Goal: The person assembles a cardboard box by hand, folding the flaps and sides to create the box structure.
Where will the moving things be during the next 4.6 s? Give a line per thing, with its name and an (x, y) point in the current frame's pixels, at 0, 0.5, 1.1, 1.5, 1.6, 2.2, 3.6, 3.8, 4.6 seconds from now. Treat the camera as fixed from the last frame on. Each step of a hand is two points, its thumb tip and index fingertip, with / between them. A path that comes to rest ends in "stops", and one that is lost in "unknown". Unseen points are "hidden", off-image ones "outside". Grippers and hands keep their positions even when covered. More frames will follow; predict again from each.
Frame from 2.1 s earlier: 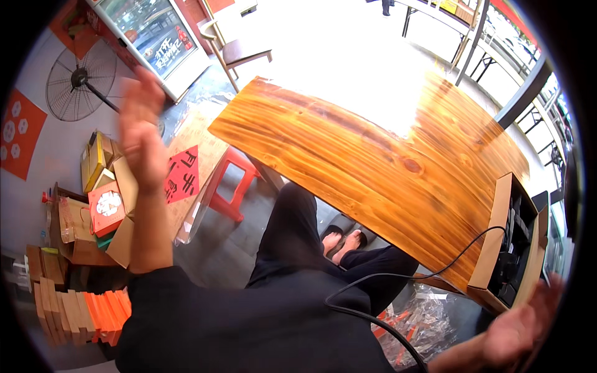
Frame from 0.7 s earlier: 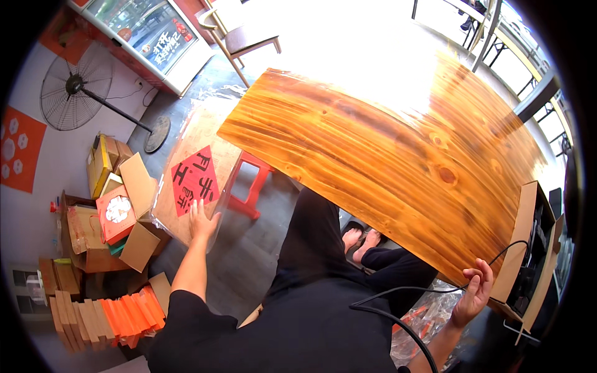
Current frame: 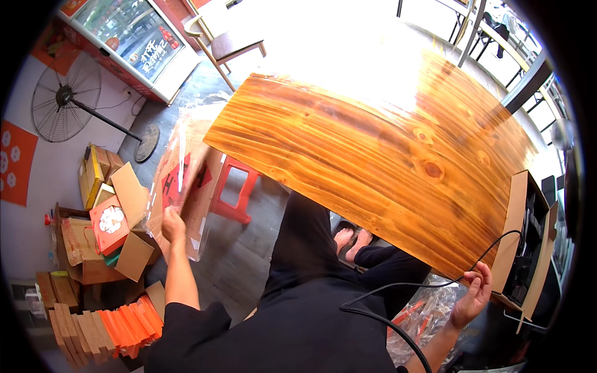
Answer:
printed cardboard box with red diamond: (175, 182) (157, 147) (272, 16) (365, 141) (366, 140) (360, 135) (360, 170) (357, 175) (364, 178)
clear plastic wrapper: (173, 182) (153, 148) (276, 16) (395, 156) (396, 155) (376, 141) (372, 172) (369, 173) (377, 176)
stack of flat cardboard inserts: hidden hidden hidden (442, 160) (443, 161) (453, 156) (457, 187) (458, 192) (469, 203)
left hand: (173, 206)/(175, 206) (105, 186)/(112, 189) (95, 96)/(110, 83) (275, 174)/(267, 151) (267, 163)/(259, 141) (247, 130)/(230, 113) (219, 153)/(223, 148) (216, 156)/(222, 154) (204, 122)/(206, 134)
right hand: (478, 278)/(483, 264) (481, 273)/(485, 258) (451, 297)/(447, 299) (432, 304)/(430, 305) (446, 301)/(444, 302) (463, 187)/(470, 183) (467, 208)/(467, 196) (464, 203)/(464, 190) (476, 219)/(481, 202)

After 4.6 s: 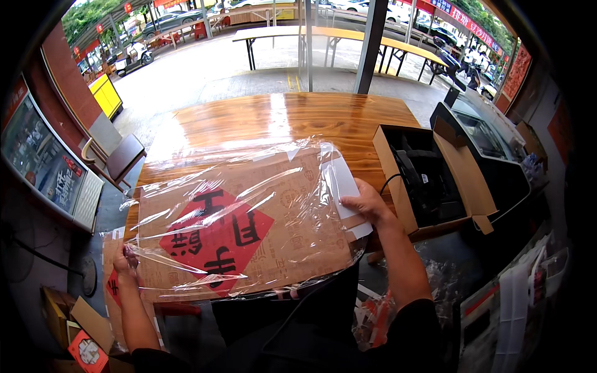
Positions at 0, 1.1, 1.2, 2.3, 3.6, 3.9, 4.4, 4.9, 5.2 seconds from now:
printed cardboard box with red diamond: (238, 228) (227, 216) (231, 217) (259, 195) (266, 199) stops
clear plastic wrapper: (241, 222) (210, 217) (214, 218) (165, 228) outside (224, 347) (281, 286) (378, 285) (393, 294)
stack of flat cardboard inserts: (340, 191) (340, 174) (342, 172) (259, 229) stops
left hand: (118, 240)/(123, 248) (132, 258)/(133, 256) (138, 258)/(140, 257) (45, 239)/(46, 230) (93, 348)/(83, 346) (183, 345)/(169, 333) (293, 296)/(300, 285) (245, 292)/(250, 289) (170, 277)/(173, 274)
right hand: (340, 199)/(341, 183) (298, 206)/(298, 184) (302, 200)/(303, 178) (336, 186)/(336, 166) (363, 183)/(362, 169) (423, 279)/(412, 274) (292, 299)/(293, 282) (399, 308)/(405, 303) (385, 340)/(403, 333)

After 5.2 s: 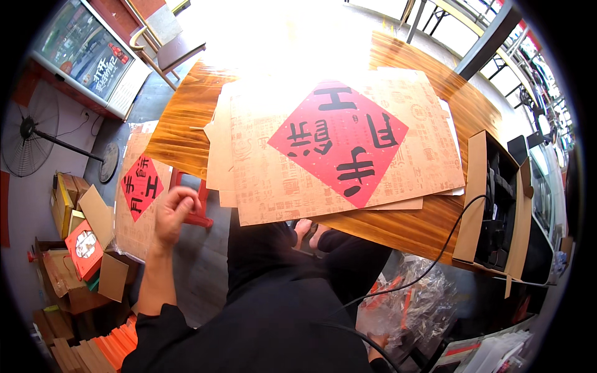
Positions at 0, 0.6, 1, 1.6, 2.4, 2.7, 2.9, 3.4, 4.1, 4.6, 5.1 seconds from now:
printed cardboard box with red diamond: (340, 142) (340, 142) (340, 142) (340, 142) (358, 126) (359, 104) (357, 123) (342, 137) (359, 131) (365, 137) (370, 108)
small cardboard scrap: (207, 130) (196, 164) (210, 201) hidden hidden hidden hidden hidden hidden hidden hidden
left hand: (193, 199)/(198, 195) (193, 173)/(191, 151) (197, 206)/(197, 204) (317, 273)/(330, 260) (244, 173)/(250, 161) (204, 146)/(211, 133) (189, 149)/(198, 134) (162, 159)/(170, 134) (175, 168)/(183, 138) (206, 182)/(187, 143) (195, 167)/(187, 139)
right hand: (370, 330)/(387, 332) (358, 284)/(365, 273) (353, 271)/(357, 260) (345, 273)/(349, 265) (341, 256)/(345, 248) (365, 285)/(365, 277) (424, 299)/(426, 289) (446, 229)/(473, 198) (455, 251)/(475, 227) (480, 248)/(485, 222) (465, 234)/(469, 217)

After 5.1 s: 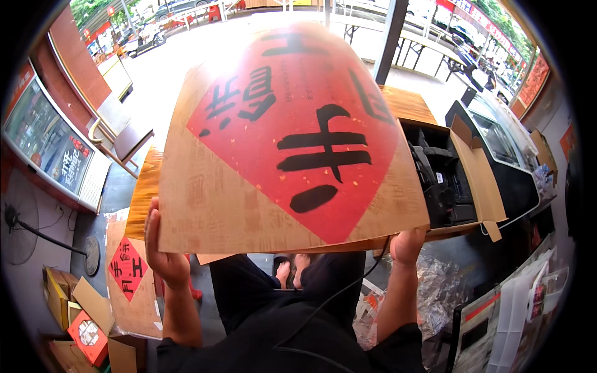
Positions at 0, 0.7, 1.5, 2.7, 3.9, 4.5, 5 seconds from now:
printed cardboard box with red diamond: (289, 149) (278, 167) (272, 174) (274, 167) (268, 164) (273, 172) (278, 173)
left hand: (167, 229)/(157, 209) (177, 237)/(174, 208) (163, 250)/(168, 240) (216, 359)/(215, 357) (115, 193)/(147, 180) (150, 194)/(189, 187) (180, 206)/(198, 203)
right hand: (409, 211)/(408, 196) (397, 200)/(396, 187) (389, 208)/(391, 189) (391, 208)/(393, 190) (395, 210)/(394, 193) (395, 217)/(396, 196) (393, 235)/(389, 201)

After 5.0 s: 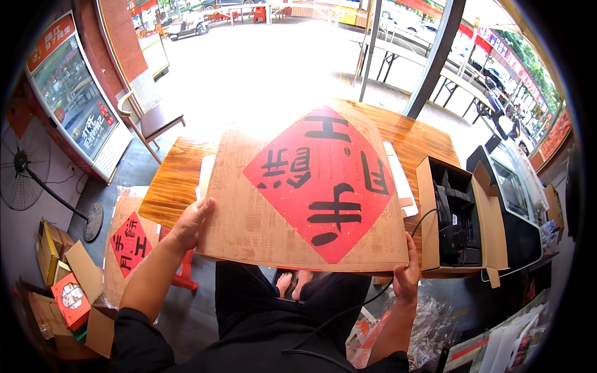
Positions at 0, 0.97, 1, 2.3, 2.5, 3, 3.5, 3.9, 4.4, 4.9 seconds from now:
printed cardboard box with red diamond: (308, 186) (310, 193) (310, 190) (304, 182) (302, 178) (299, 179) (310, 188) (312, 160) (295, 166) (307, 165)
left hand: (208, 198)/(223, 199) (183, 223)/(183, 194) (182, 222)/(182, 193) (157, 203)/(157, 194) (155, 206)/(152, 191) (142, 218)/(149, 176) (133, 200)/(149, 162) (122, 181)/(145, 142) (119, 152)/(139, 121) (133, 143)/(167, 120)
right hand: (406, 265)/(407, 233) (410, 254)/(406, 232) (410, 253)/(407, 232) (415, 237)/(403, 224) (413, 237)/(402, 224) (422, 255)/(424, 217) (432, 249)/(438, 210) (451, 226)/(450, 188) (468, 196)/(466, 156) (475, 183)/(464, 151)

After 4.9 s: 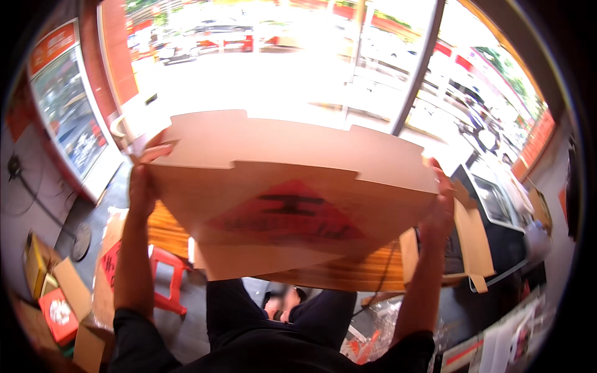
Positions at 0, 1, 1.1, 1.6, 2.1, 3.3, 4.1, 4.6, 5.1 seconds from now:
printed cardboard box with red diamond: (289, 191) (297, 192) (297, 194) (294, 191) (284, 192) (281, 195) (284, 200) (276, 198) (283, 199)
left hand: (138, 168)/(166, 149) (143, 171)/(160, 157) (144, 170)/(161, 157) (128, 149)/(155, 143) (120, 153)/(150, 157) (240, 212)/(230, 149) (219, 217)/(225, 166) (267, 164)/(256, 163) (270, 172)/(250, 171)
right hand: (439, 195)/(429, 170) (413, 208)/(421, 181) (414, 208)/(422, 182) (444, 186)/(433, 173) (427, 197)/(446, 178) (340, 220)/(347, 160) (339, 227)/(341, 161) (340, 224)/(343, 157) (335, 224)/(336, 170)

